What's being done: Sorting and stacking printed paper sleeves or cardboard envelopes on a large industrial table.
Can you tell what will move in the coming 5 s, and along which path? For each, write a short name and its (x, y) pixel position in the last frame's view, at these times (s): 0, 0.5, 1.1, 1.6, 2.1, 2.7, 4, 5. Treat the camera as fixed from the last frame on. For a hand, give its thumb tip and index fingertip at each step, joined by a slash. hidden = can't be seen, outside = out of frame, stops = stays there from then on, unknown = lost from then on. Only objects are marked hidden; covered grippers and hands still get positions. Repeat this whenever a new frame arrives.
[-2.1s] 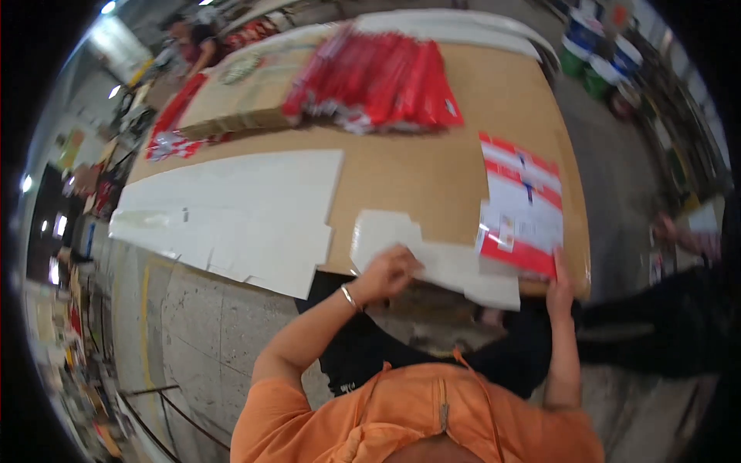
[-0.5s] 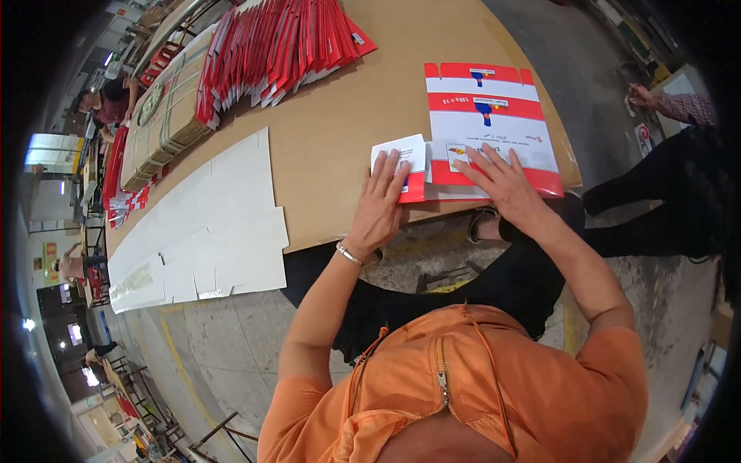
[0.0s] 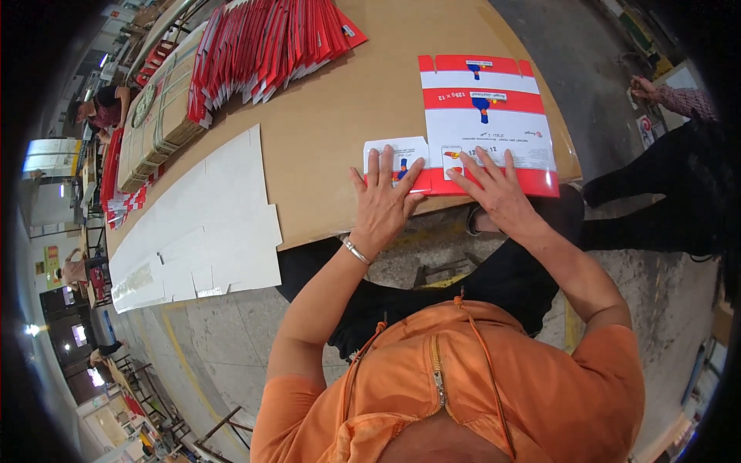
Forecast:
red and white printed cardboard sleeve: (477, 137) (476, 140) (512, 148) (468, 42) (349, 22) (357, 31) stops
red and white printed cardboard sleeve: (220, 229) (220, 229) (220, 229) (220, 229) (220, 222) (307, 177) (447, 145) (444, 125)
left hand: (422, 195)/(420, 162) (426, 195)/(414, 161) (461, 203)/(432, 163) (303, 275)/(266, 253) (262, 272)/(258, 263) (368, 237)/(363, 234) (436, 204)/(431, 194) (490, 237)/(481, 181)
right hand: (484, 195)/(454, 172) (488, 202)/(456, 180) (485, 249)/(480, 232) (553, 64)/(540, 42) (358, 34)/(351, 24) (389, 226)/(376, 211) (524, 192)/(551, 169) (508, 179)/(501, 151)

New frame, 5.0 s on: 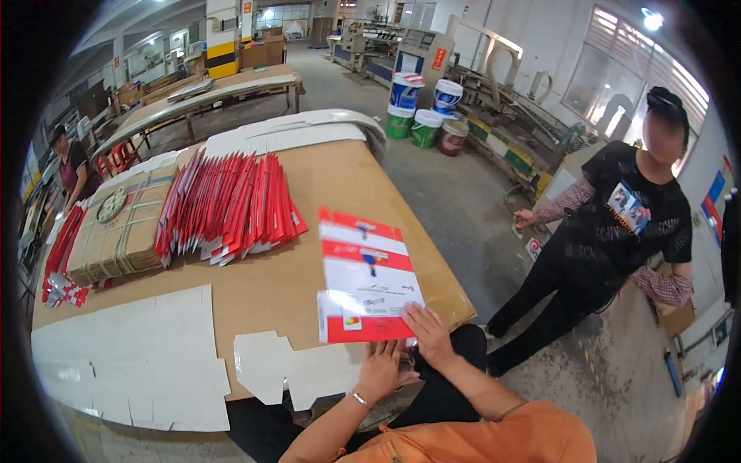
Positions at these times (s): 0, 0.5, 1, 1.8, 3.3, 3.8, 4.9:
red and white printed cardboard sleeve: (361, 299) (381, 304) (379, 307) (392, 305) (396, 305) (399, 302) (333, 195)
left hand: (411, 378)/(395, 337) (314, 376)/(317, 365) (349, 364)/(322, 326) (295, 334)/(255, 330) unknown
right hand: (416, 330)/(407, 311) (442, 317)/(431, 299) (380, 354)/(368, 326) (385, 360)/(377, 328) (405, 348)/(380, 332) (412, 349)/(387, 333) (348, 205)/(349, 197)

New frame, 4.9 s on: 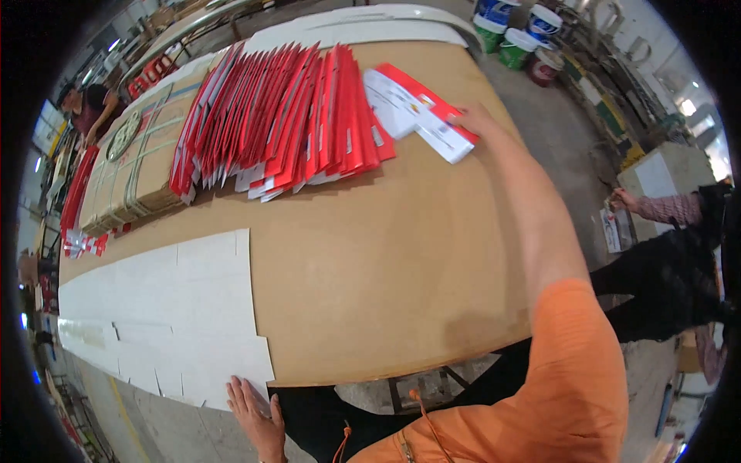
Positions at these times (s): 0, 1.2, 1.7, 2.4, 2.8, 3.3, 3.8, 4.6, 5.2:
red and white printed cardboard sleeve: (417, 110) (383, 139) stops
red and white printed cardboard sleeve: (191, 324) (448, 307) (451, 298) (538, 295) (472, 279) (492, 272) (471, 285) (479, 282) (479, 282)
left hand: (269, 404)/(237, 385) (388, 352)/(385, 345) (455, 341)/(455, 325) (474, 369)/(488, 322) (387, 378)/(399, 348) (386, 332)/(389, 311) (352, 382)/(356, 341) (394, 338)/(408, 308) (417, 337)/(418, 305)
right hand: (436, 127)/(436, 117) (550, 319)/(549, 306) (531, 312)/(554, 288) (530, 320)/(532, 307) (532, 298)/(523, 278) (526, 308)/(525, 281) (448, 358)/(444, 320) (477, 327)/(449, 314) (467, 338)/(445, 322)

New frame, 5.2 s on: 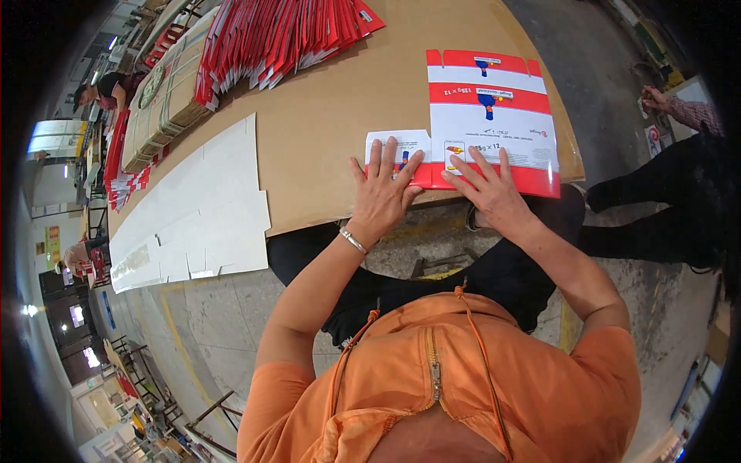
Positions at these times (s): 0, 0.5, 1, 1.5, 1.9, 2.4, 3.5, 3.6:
red and white printed cardboard sleeve: (480, 133) (481, 130) (516, 162) (469, 45) (371, 13) (361, 11) stops
red and white printed cardboard sleeve: (208, 211) (208, 211) (208, 211) (208, 211) (211, 200) (283, 176) (446, 144) (448, 143)
left hand: (418, 187)/(417, 154) (425, 183)/(416, 147) (472, 191)/(447, 156) (283, 262)/(241, 241) (269, 273)/(249, 259) (362, 234)/(350, 200) (468, 179)/(449, 148) (472, 181)/(452, 146)
right hand: (478, 200)/(446, 172) (480, 196)/(448, 173) (489, 250)/(481, 235) (540, 58)/(535, 45) (371, 14)/(374, 9) (392, 191)/(373, 183) (558, 184)/(570, 176) (564, 190)/(574, 184)

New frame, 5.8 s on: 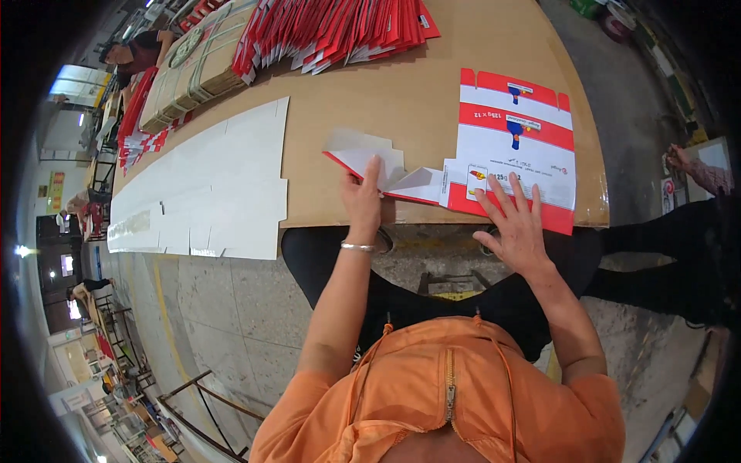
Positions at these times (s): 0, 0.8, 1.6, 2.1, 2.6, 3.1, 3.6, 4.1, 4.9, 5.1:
red and white printed cardboard sleeve: (498, 168) (505, 160) (506, 162) (552, 126) (430, 24) stops
red and white printed cardboard sleeve: (220, 191) (220, 191) (220, 191) (220, 191) (225, 190) (382, 170) (479, 181) (486, 171) (555, 178) (481, 148)
left hand: (373, 164)/(361, 155) (442, 209)/(448, 175) (458, 157)/(429, 113) (331, 232)/(301, 196) (265, 252)/(259, 241) (396, 258)/(392, 217) (416, 207)/(411, 188) (487, 212)/(486, 192) (502, 255)/(518, 205) (492, 268)/(503, 212)
right hand: (479, 234)/(480, 193) (504, 222)/(478, 196) (497, 249)/(495, 225) (607, 167)/(607, 159) (430, 19)/(432, 13) (479, 205)/(468, 200) (565, 247)/(568, 235) (563, 223)/(595, 206) (565, 211)/(567, 199) (539, 203)/(531, 180)

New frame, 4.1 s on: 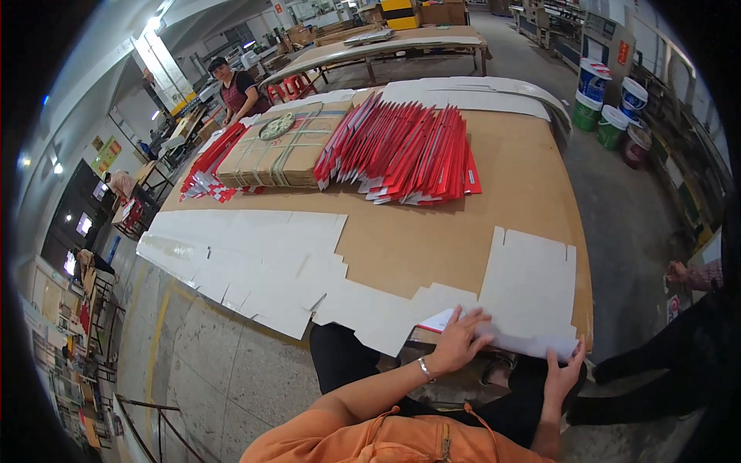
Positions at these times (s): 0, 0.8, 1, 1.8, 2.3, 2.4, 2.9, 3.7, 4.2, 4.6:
red and white printed cardboard sleeve: (492, 310) (547, 315) (489, 291) (507, 291) (502, 307) (504, 305) (506, 305) (515, 304) stops
left hand: (486, 343)/(488, 327) (494, 379)/(512, 338) (483, 389)/(499, 343) (428, 325)/(430, 303) (383, 346)/(401, 314) (375, 337)/(392, 306) (402, 299)/(396, 289) (449, 333)/(457, 304) (452, 333)/(462, 308) (451, 335)/(459, 310)
right hand: (551, 353)/(582, 336) (552, 342)/(556, 332) (531, 336)/(526, 318) (535, 344)/(539, 316) (469, 364)/(474, 330) (471, 363)/(476, 329) (469, 362)/(476, 330) (505, 345)/(485, 320) (494, 349)/(481, 327) (491, 355)/(481, 333)

